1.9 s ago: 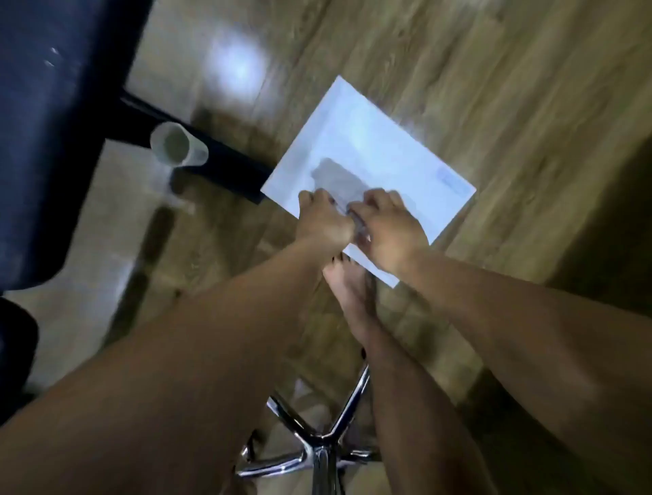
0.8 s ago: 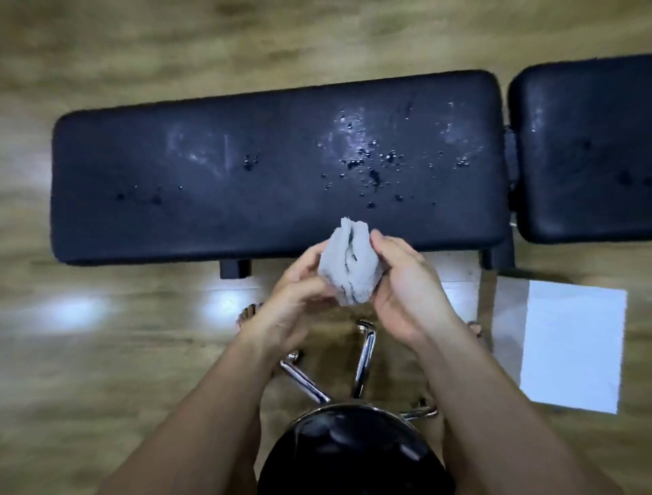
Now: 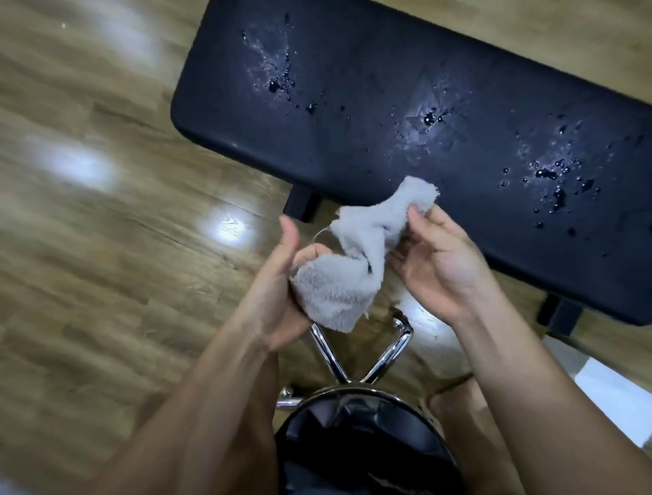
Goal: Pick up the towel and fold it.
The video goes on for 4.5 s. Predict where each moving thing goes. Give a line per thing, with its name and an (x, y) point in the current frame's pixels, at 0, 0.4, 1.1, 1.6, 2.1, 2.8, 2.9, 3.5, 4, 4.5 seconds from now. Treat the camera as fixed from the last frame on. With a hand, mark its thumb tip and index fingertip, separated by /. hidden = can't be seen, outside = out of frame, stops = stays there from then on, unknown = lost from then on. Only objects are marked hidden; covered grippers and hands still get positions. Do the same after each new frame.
small light gray towel: (362, 250) (347, 259) (354, 240) (387, 281) (428, 326) (373, 315) (358, 305) (308, 219) (261, 194) (185, 176)
left hand: (312, 227)/(341, 268) (337, 282)/(338, 285) (327, 228)/(312, 193) (375, 265)/(376, 231) (411, 307)/(412, 305) (337, 282)/(321, 284) (338, 296)/(318, 263) (279, 198)/(277, 199) (236, 173)/(239, 173) (156, 154)/(151, 136)
right hand: (407, 205)/(397, 198) (371, 229)/(355, 227) (373, 254)/(367, 211) (435, 279)/(441, 220) (452, 328)/(464, 266) (412, 303)/(421, 253) (385, 300)/(393, 249) (331, 211)/(329, 199) (283, 194)/(288, 185) (210, 182)/(213, 176)

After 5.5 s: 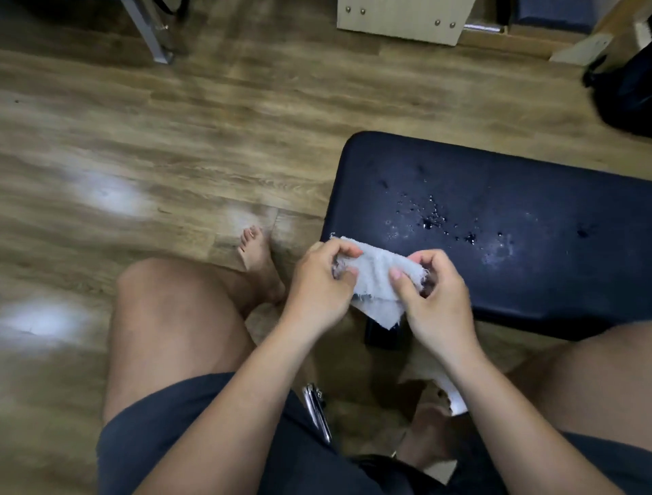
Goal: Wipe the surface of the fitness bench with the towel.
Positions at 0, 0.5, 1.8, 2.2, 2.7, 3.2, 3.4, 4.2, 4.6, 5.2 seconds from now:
small light gray towel: (377, 278) (357, 240) (360, 226) (384, 172) (393, 181) (380, 223) (396, 162) (370, 178) (367, 244) (367, 263)
left hand: (348, 270)/(360, 257) (355, 252)/(357, 227) (378, 249)/(370, 205) (395, 197)/(388, 161) (405, 200)/(402, 160) (388, 253)/(390, 206) (409, 184)/(403, 145) (389, 196)/(379, 156) (376, 268)/(380, 228) (375, 302)/(378, 256)
right hand: (394, 273)/(407, 270) (367, 264)/(378, 271) (393, 292)/(421, 312) stops

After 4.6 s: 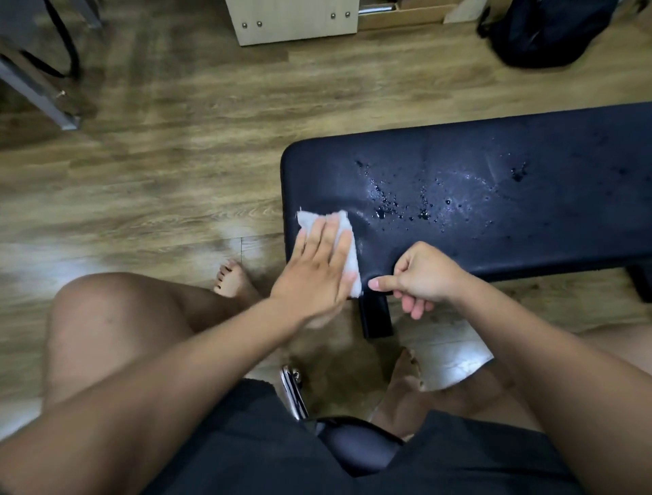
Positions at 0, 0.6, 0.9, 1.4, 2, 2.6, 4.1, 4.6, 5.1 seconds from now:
small light gray towel: (330, 251) (336, 269) (334, 181) (335, 253) (336, 270) (330, 190) (311, 236) (310, 170) (324, 182)
left hand: (347, 270)/(339, 230) (356, 303)/(345, 258) (351, 191)/(339, 159) (351, 276)/(342, 235) (352, 301)/(342, 261) (307, 260)/(295, 223) (299, 252)/(292, 216) (291, 254)/(287, 217) (290, 252)/(285, 209)
right hand: (370, 285)/(398, 296) (371, 283)/(398, 297) (371, 282)/(401, 295) (372, 281)/(400, 294) (372, 281)/(401, 293) (362, 223)/(362, 213) (302, 298)/(319, 261) (304, 209)/(314, 179) (325, 206)/(325, 181)

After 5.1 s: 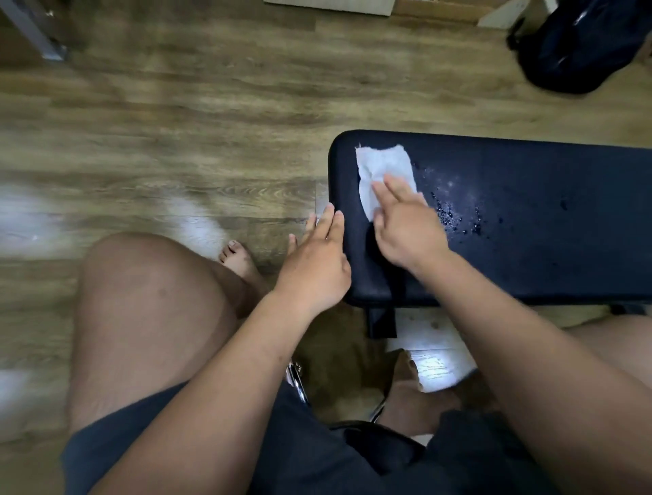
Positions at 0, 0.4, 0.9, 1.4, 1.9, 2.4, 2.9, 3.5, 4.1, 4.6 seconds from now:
small light gray towel: (386, 182) (413, 258) (417, 166) (438, 267) (431, 213) (407, 157) (427, 194) (455, 215) (474, 262) (496, 200)
left hand: (339, 252)/(336, 204) (374, 230)/(385, 190) (387, 237)/(387, 199) (384, 238)/(381, 204) (386, 238)/(382, 202) (390, 227)/(381, 186) (394, 228)/(387, 202) (393, 230)/(387, 207) stops
right hand: (379, 207)/(379, 180) (407, 313)/(395, 278) (414, 198)/(412, 159) (420, 293)/(421, 264) (420, 253)/(420, 229) (402, 191)/(399, 167) (415, 226)/(417, 202) (430, 248)/(443, 220) (447, 297)/(455, 272) (463, 238)/(475, 218)

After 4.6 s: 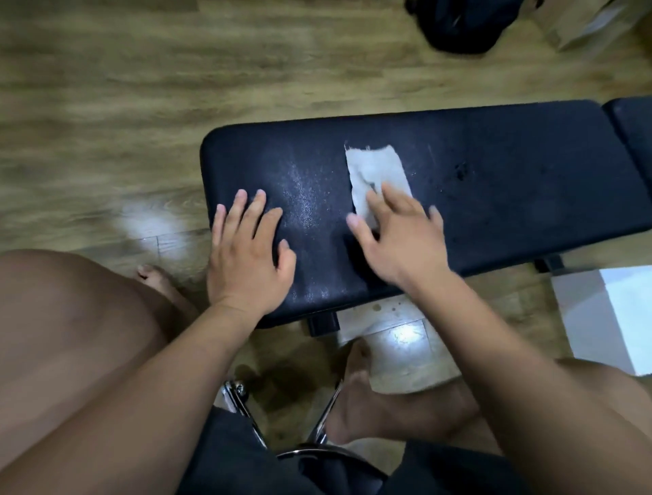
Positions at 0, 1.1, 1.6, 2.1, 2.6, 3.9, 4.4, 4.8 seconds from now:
small light gray towel: (379, 186) (383, 242) (447, 234) (456, 236) (331, 243) (388, 245) (324, 216) (493, 156)
left hand: (280, 239)/(272, 208) (280, 238)/(274, 207) (278, 230)/(273, 207) (275, 227)/(273, 208) stops
right hand: (356, 231)/(371, 205) (346, 280)/(361, 254) (424, 270)/(420, 257) (456, 266)/(449, 259) (370, 277)/(362, 260) (411, 284)/(399, 267) (330, 272)/(335, 246) (440, 167)/(461, 166)

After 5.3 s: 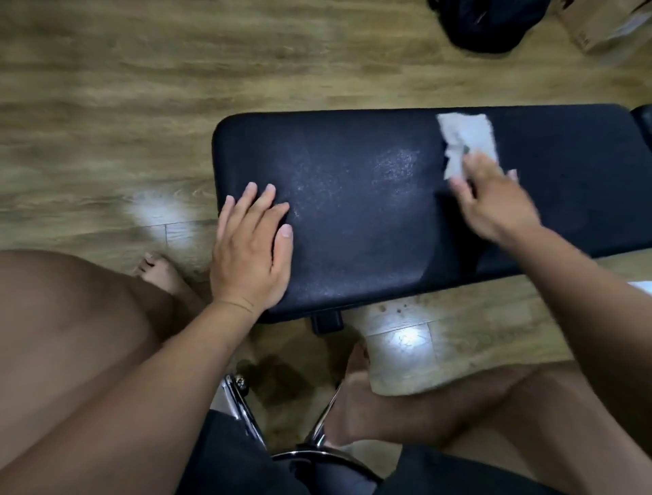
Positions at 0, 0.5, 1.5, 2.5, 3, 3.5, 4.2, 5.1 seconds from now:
small light gray towel: (470, 146) (268, 160) (460, 240) (438, 244) (433, 221) (294, 220) (293, 188) (406, 129)
left hand: (281, 222)/(280, 203) (280, 230)/(264, 195) (259, 226)/(267, 207) (262, 236)/(278, 237) (307, 270)/(297, 237) (294, 285)/(286, 238) (298, 293)/(290, 219) (288, 296)/(293, 212)
right hand: (456, 179)/(465, 162) (271, 198)/(273, 181) (457, 277)/(456, 265) (409, 269)/(404, 268) (436, 254)/(437, 242) (298, 261)/(298, 225) (301, 222)/(289, 208) (427, 156)/(424, 143)

